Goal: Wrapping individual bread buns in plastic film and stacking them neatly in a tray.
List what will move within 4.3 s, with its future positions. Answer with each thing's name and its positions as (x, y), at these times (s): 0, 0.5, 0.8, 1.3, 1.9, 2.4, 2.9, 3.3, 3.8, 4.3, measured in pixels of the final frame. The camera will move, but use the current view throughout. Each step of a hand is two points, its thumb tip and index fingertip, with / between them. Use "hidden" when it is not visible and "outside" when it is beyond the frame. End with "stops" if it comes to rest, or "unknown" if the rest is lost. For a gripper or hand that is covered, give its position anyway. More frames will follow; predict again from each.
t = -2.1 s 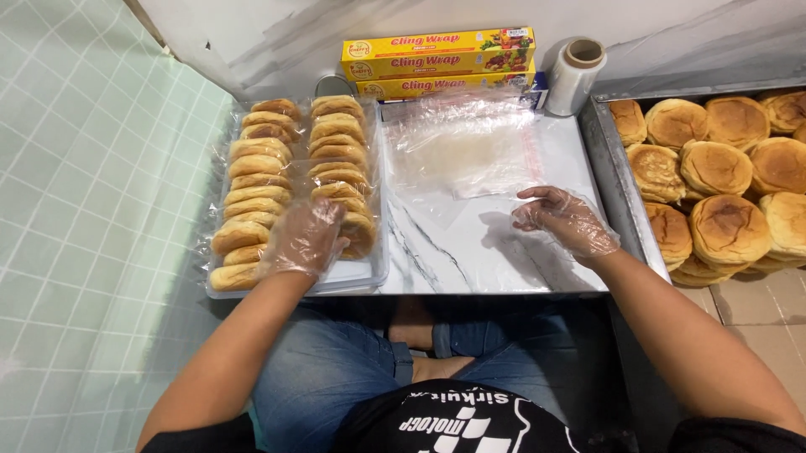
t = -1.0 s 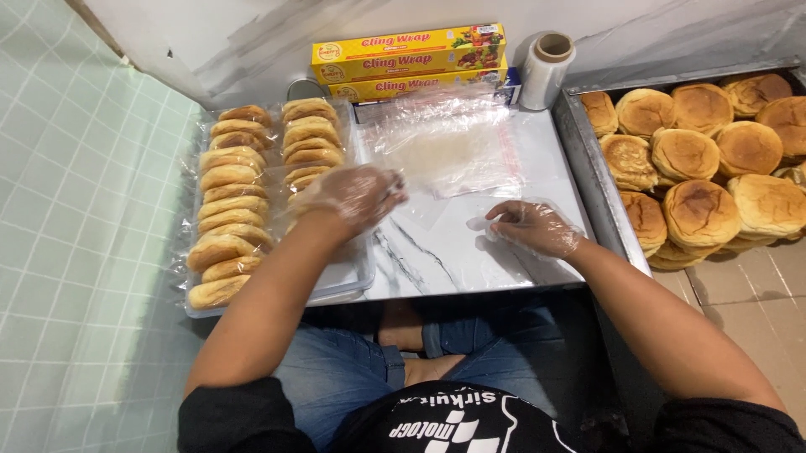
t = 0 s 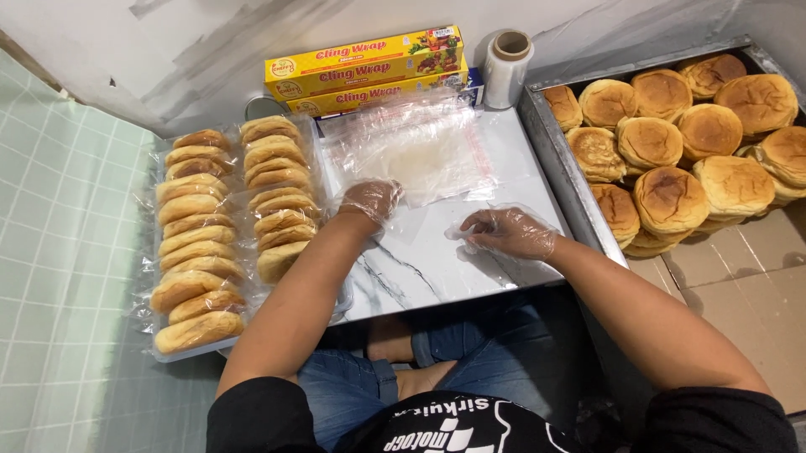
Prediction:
clear plastic bag: (416, 160) (424, 171) (419, 165) (440, 226) (433, 238) (425, 248) (429, 253) stops
left hand: (400, 198)/(396, 204) (402, 158)/(401, 152) (409, 163)/(399, 156) (435, 227)/(424, 230) (430, 221)/(434, 209) (430, 214)/(425, 209) (439, 224)/(435, 221) (444, 223)/(444, 220) (446, 227)/(445, 217) (451, 219)/(447, 220)
right hand: (470, 240)/(462, 228) (475, 209)/(469, 200) (496, 188)/(514, 163) (504, 188)/(477, 170) (467, 246)/(453, 212) (449, 244)/(446, 221) (455, 235)/(451, 215) (455, 237)/(457, 216) (461, 231)/(454, 207) (468, 233)/(454, 201)

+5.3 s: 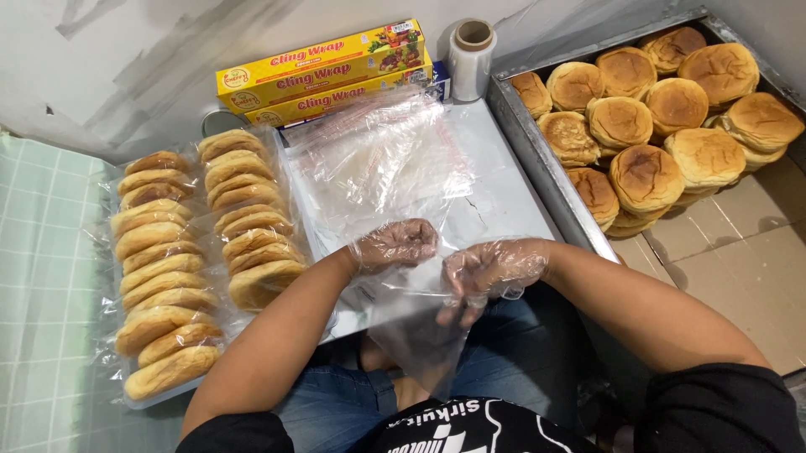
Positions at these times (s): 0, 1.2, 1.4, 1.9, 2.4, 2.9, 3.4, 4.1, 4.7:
round golden bread bun: (621, 120) (616, 120) (621, 115) (610, 107) (462, 178) (459, 229) (457, 259) (436, 313) (434, 217)
clear plastic bag: (419, 312) (420, 266) (418, 272) (412, 279) (418, 287) (425, 280) (426, 291) (415, 332) (423, 254)
left hand: (434, 248)/(432, 248) (402, 216)/(406, 223) (403, 220)/(405, 240) (422, 236)/(419, 246) (425, 246)/(431, 250) (425, 240)/(429, 237) (432, 244)/(434, 238) (442, 266)/(447, 261) (356, 169)/(404, 184)
right hand: (469, 300)/(457, 295) (598, 140)/(641, 103) (603, 133)/(650, 92) (601, 126)/(611, 116) (481, 191)/(479, 171) (480, 223)/(469, 215) (481, 248)/(466, 244) (456, 295)/(438, 299) (459, 222)/(454, 164)

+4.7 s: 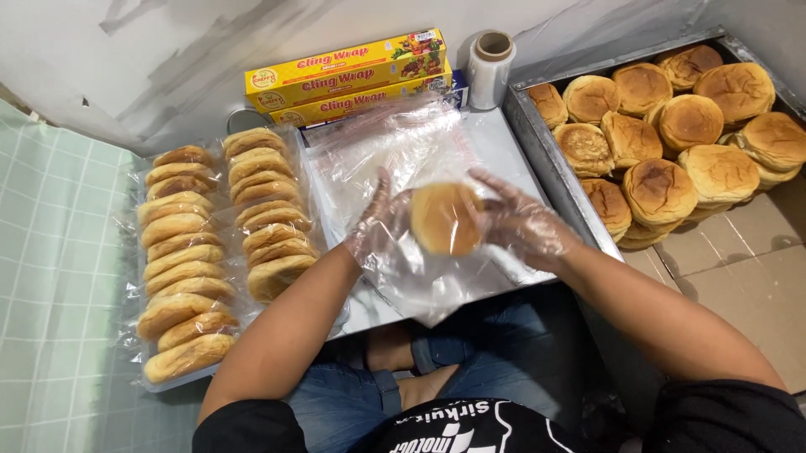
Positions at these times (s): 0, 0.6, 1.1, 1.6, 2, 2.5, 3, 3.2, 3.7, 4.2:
round golden bread bun: (447, 219) (446, 226) (438, 215) (442, 235) (464, 191) (458, 219) (440, 246) (441, 239) (449, 239) (452, 206)
clear plastic bag: (435, 254) (440, 269) (435, 261) (440, 276) (458, 244) (443, 254) (440, 251) (445, 240) (448, 238) (456, 210)
left hand: (372, 169)/(417, 186) (440, 226)/(436, 204) (433, 205)/(431, 186) (430, 200)/(442, 193) (358, 166)/(432, 172) (427, 199)/(425, 192) (426, 196)/(427, 195) (423, 188)/(421, 186) (444, 219)/(440, 220) (438, 209)/(411, 177)
right hand: (472, 223)/(469, 167) (471, 223)/(463, 191) (461, 243)/(460, 224) (463, 236)/(469, 228) (485, 197)/(495, 193) (481, 217)/(487, 203) (473, 218)/(475, 213) (484, 205)/(484, 198) (458, 254)/(460, 218) (481, 197)/(490, 195)

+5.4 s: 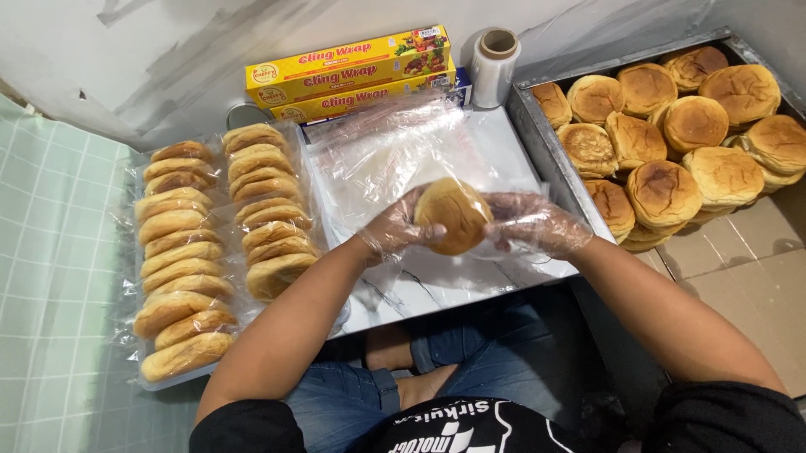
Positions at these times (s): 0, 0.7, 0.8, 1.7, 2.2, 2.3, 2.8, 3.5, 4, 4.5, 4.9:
round golden bread bun: (452, 216) (453, 215) (454, 215) (426, 191) (432, 191) (434, 191) (459, 215) (461, 206) (462, 206) (461, 218) (462, 226)
clear plastic bag: (458, 223) (462, 220) (462, 220) (448, 202) (454, 194) (453, 193) (455, 204) (461, 196) (462, 196) (461, 210) (462, 221)
left hand: (449, 225)/(444, 181) (445, 206)/(443, 174) (446, 218)/(445, 185) (431, 197)/(418, 168) (432, 201)/(419, 174) (434, 196)/(421, 171) (433, 192)/(424, 165) (420, 180)/(422, 186) (429, 189)/(417, 198) (428, 205)/(418, 204) (443, 230)/(433, 221)
right hand: (484, 231)/(473, 195) (467, 229)/(468, 221) (480, 226)/(472, 199) (514, 176)/(524, 136) (471, 214)/(464, 172) (472, 180)/(462, 168) (513, 171)/(496, 164) (510, 172)/(501, 177) (502, 172)/(507, 193) (497, 195)/(508, 202) (503, 210)/(496, 192)

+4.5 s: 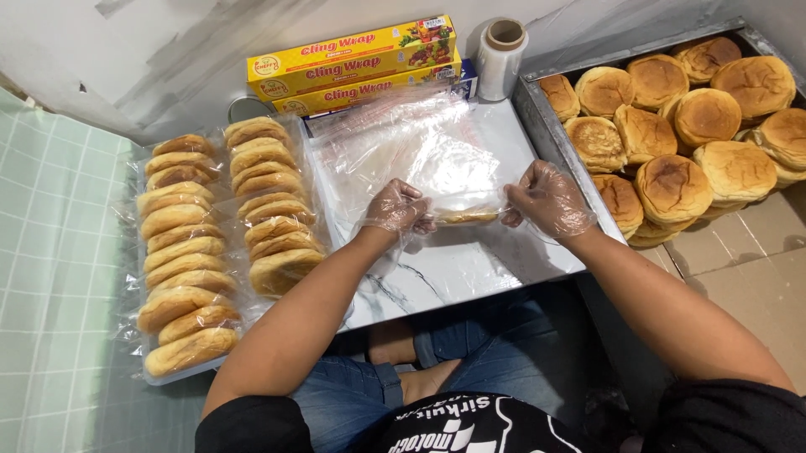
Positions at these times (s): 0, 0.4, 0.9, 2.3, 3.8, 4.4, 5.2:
round golden bread bun: (466, 214) (467, 222) (470, 229) (461, 219) (457, 261) (457, 217) (473, 208)
clear plastic bag: (466, 205) (467, 217) (470, 229) (461, 223) (452, 268) (454, 223) (471, 212)
left hand: (432, 201)/(421, 199) (447, 225)/(437, 216) (436, 232)/(433, 217) (467, 235)/(463, 214) (459, 276)/(453, 256) (469, 230)/(461, 210) (456, 248)/(464, 181)
right hand: (502, 190)/(514, 197) (509, 206)/(502, 187) (507, 222)/(496, 208) (457, 233)/(454, 204) (478, 234)/(477, 176) (472, 241)/(471, 191) (505, 225)/(514, 153)

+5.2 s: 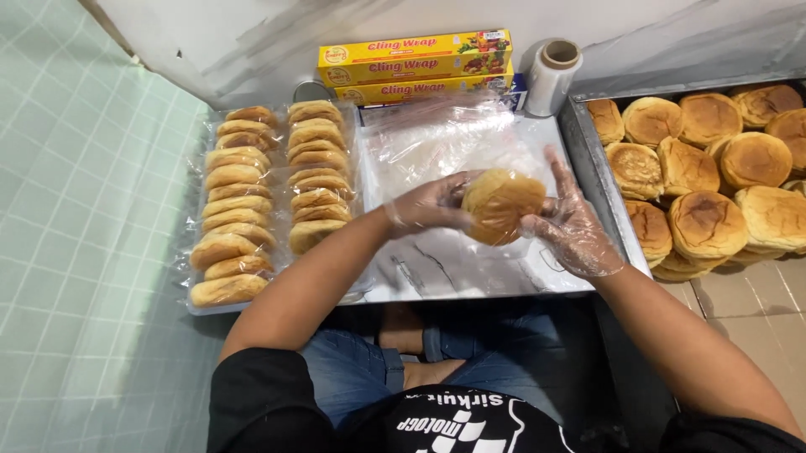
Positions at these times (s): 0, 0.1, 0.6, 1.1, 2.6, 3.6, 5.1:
round golden bread bun: (502, 205) (499, 206) (312, 227) (329, 251) (325, 229) (330, 238) (330, 238)
clear plastic bag: (500, 209) (497, 210) (312, 227) (329, 251) (325, 229) (330, 238) (330, 238)
left hand: (479, 232)/(498, 175) (492, 224)/(491, 190) (307, 250)/(308, 214) (325, 274)/(321, 253) (353, 281)/(343, 262) (459, 252)/(457, 240) (465, 225)/(464, 216)
right hand: (530, 224)/(550, 159) (522, 227)/(547, 150) (521, 220)/(539, 152) (519, 218)/(525, 171) (521, 222)/(516, 186) (524, 217)/(516, 195) (499, 207)/(489, 194)

